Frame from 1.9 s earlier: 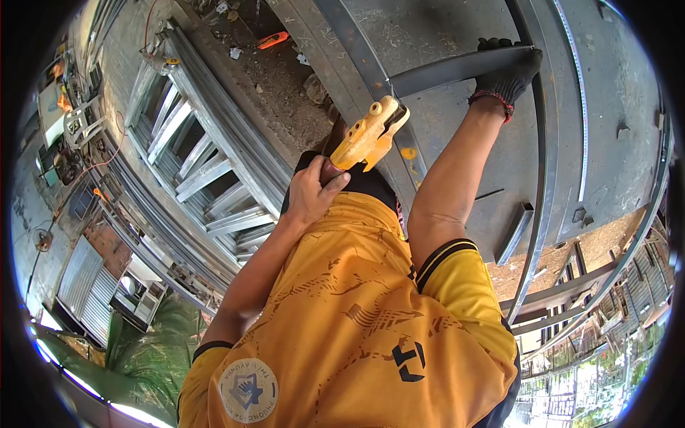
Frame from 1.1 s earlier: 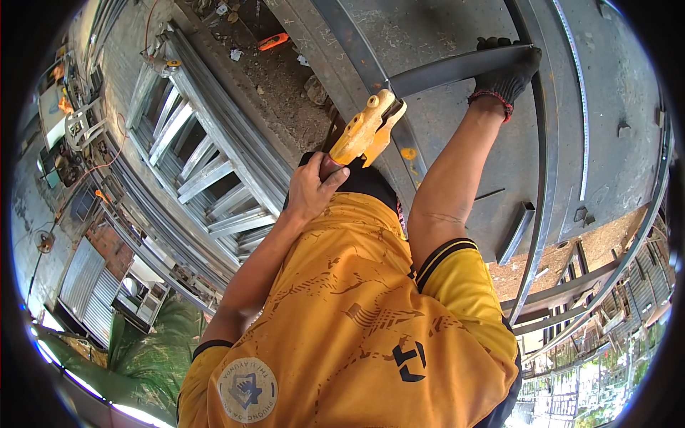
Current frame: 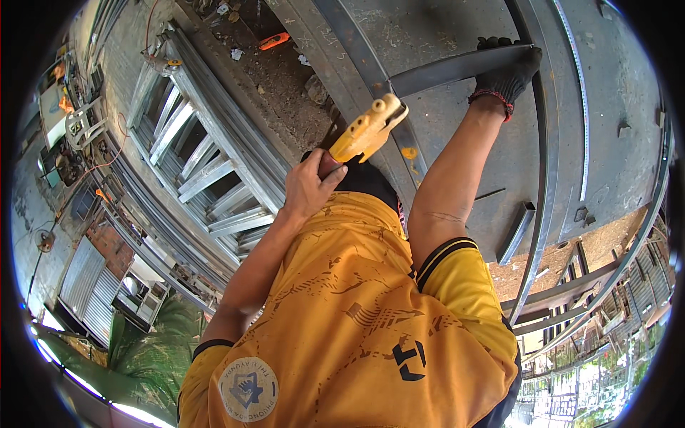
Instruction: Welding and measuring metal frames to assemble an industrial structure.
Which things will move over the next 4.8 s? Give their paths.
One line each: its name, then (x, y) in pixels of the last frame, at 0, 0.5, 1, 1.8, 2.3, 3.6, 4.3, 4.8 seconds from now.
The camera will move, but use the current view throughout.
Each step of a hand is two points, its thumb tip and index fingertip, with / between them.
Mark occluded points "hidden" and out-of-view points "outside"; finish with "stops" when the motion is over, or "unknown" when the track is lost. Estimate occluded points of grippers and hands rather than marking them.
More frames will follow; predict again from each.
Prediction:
yellow welding electrode holder with red handle: (360, 137) (348, 142) (357, 137) (359, 134) (360, 133) (356, 141) (354, 140) (340, 139)
left hand: (347, 168)/(328, 164) (339, 167)/(328, 164) (346, 170)/(328, 166) (347, 167)/(328, 163) (348, 165)/(329, 162) (342, 172)/(326, 168) (340, 171)/(322, 169) (333, 167)/(317, 165)

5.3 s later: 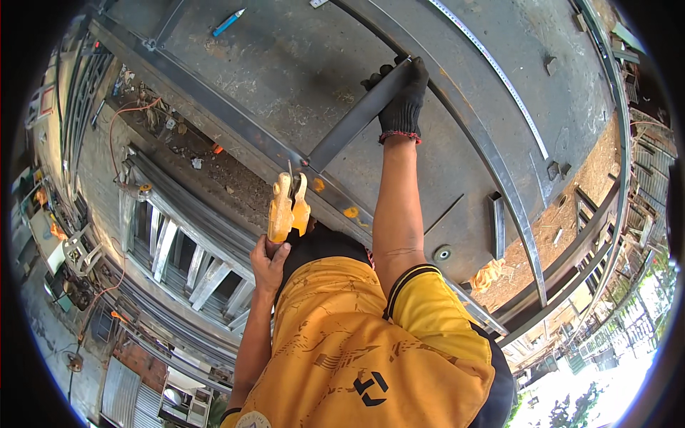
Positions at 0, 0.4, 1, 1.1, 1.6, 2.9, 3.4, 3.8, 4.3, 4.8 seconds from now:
yellow welding electrode holder with red handle: (285, 215) (269, 207) (266, 206) (266, 207) (258, 205) (304, 216) stops
left hand: (287, 243)/(277, 244) (273, 237)/(264, 240) (270, 237)/(261, 239) (270, 238)/(261, 241) (262, 236)/(255, 240) (301, 246)/(284, 248) (302, 245)/(286, 247) (303, 245)/(289, 245) (304, 243)/(290, 243) (302, 242)/(293, 240)
right hand: (418, 60)/(398, 62) (413, 64)/(394, 61) (432, 59)/(393, 60) (431, 59)/(393, 61) (429, 58)/(394, 59) (410, 57)/(392, 56) (401, 69)/(393, 55) (401, 69)/(394, 55) (402, 69)/(394, 54) (399, 63)/(395, 52)

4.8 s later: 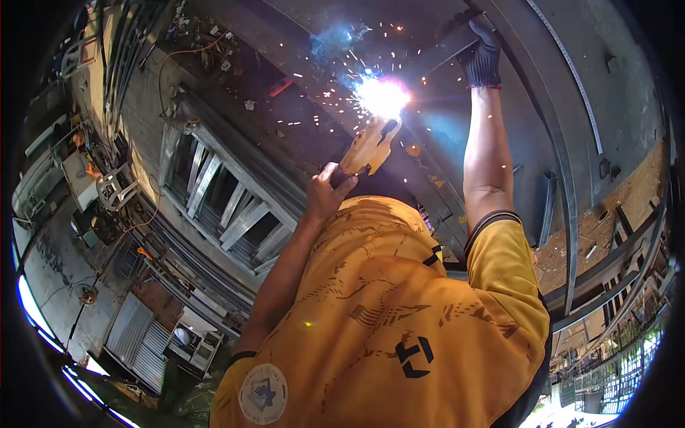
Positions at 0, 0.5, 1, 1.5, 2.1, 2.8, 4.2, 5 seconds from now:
yellow welding electrode holder with red handle: (365, 151) (365, 153) (365, 149) (365, 148) (367, 161) (353, 158) outside outside
left hand: (355, 178)/(345, 175) (355, 182)/(342, 181) (358, 179)/(342, 181) (358, 177)/(345, 176) (356, 190)/(340, 189) (343, 186)/(329, 187) (299, 36)/(293, 7) (318, 23)/(317, 7)
right hand: (473, 22)/(469, 13) (476, 24)/(468, 10) (477, 25)/(471, 12) (472, 20)/(470, 11) (482, 27)/(472, 13) (471, 27)/(466, 14) (476, 34)/(468, 29) (481, 50)/(473, 53)

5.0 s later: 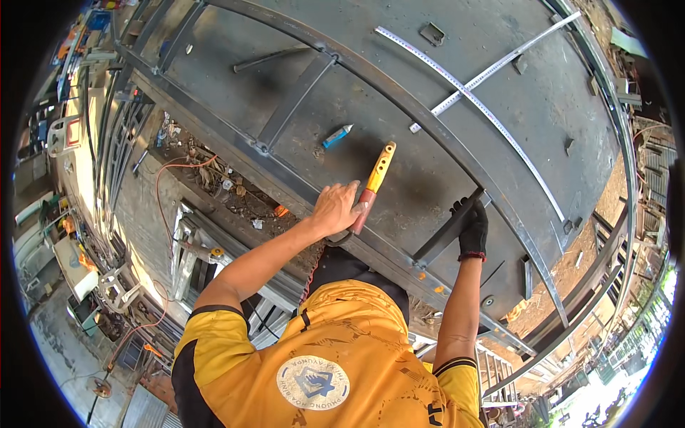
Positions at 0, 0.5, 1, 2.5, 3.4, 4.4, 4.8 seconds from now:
dark steel chisel: (270, 57) (282, 57) (239, 71) (451, 232) (368, 260) (473, 245) (387, 236)
left hand: (363, 205)/(355, 183) (272, 65)/(272, 56) (231, 76)/(229, 71) (458, 239)/(455, 246) (354, 255)/(369, 251) (452, 241)/(455, 254) (378, 235)/(403, 235)
right hand: (477, 203)/(469, 201) (472, 205)/(475, 204) (467, 192)/(465, 191) (523, 219)/(513, 212) (503, 223)/(509, 217) stops

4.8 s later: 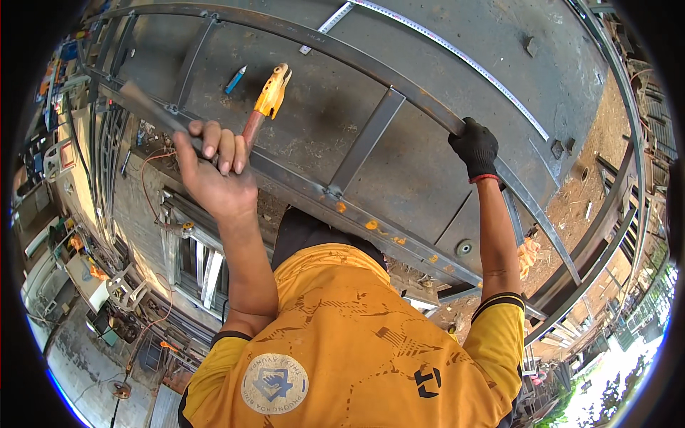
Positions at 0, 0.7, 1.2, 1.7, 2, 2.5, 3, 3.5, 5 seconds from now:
dark steel chisel: (173, 124) (242, 144) (317, 129) (356, 155) (340, 154) (303, 156) (311, 159) (299, 145) (301, 148)
left hand: (183, 130)/(213, 126) (285, 147)/(307, 159) (321, 161)/(327, 173) (346, 185)/(338, 194) (331, 181)/(324, 188) (294, 183)/(288, 192) (296, 185)/(289, 196) (285, 173)/(279, 183) (282, 181)/(276, 166)

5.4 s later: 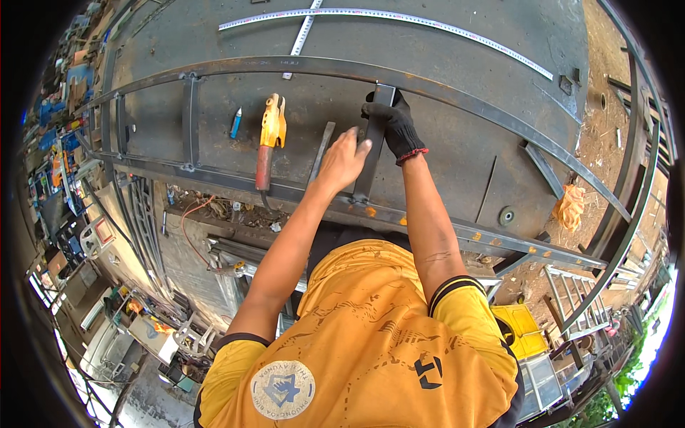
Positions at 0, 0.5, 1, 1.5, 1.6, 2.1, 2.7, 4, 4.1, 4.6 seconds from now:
left hand: (366, 141)/(355, 134) (384, 130)/(367, 133) (383, 131)/(367, 136) (380, 128)/(367, 132) (380, 127)/(367, 132) (381, 127)/(367, 133) (386, 127)/(370, 129) (393, 173)/(389, 156) (397, 187)/(393, 170) (381, 232)/(376, 217)
right hand: (369, 107)/(374, 95) (518, 113)/(519, 104) (509, 116)/(509, 111) (503, 106)/(507, 111) (502, 106)/(506, 111) (477, 122)/(496, 105) (481, 122)/(499, 108) (463, 230)/(481, 221) (470, 241)/(487, 233) (486, 288)/(497, 281)

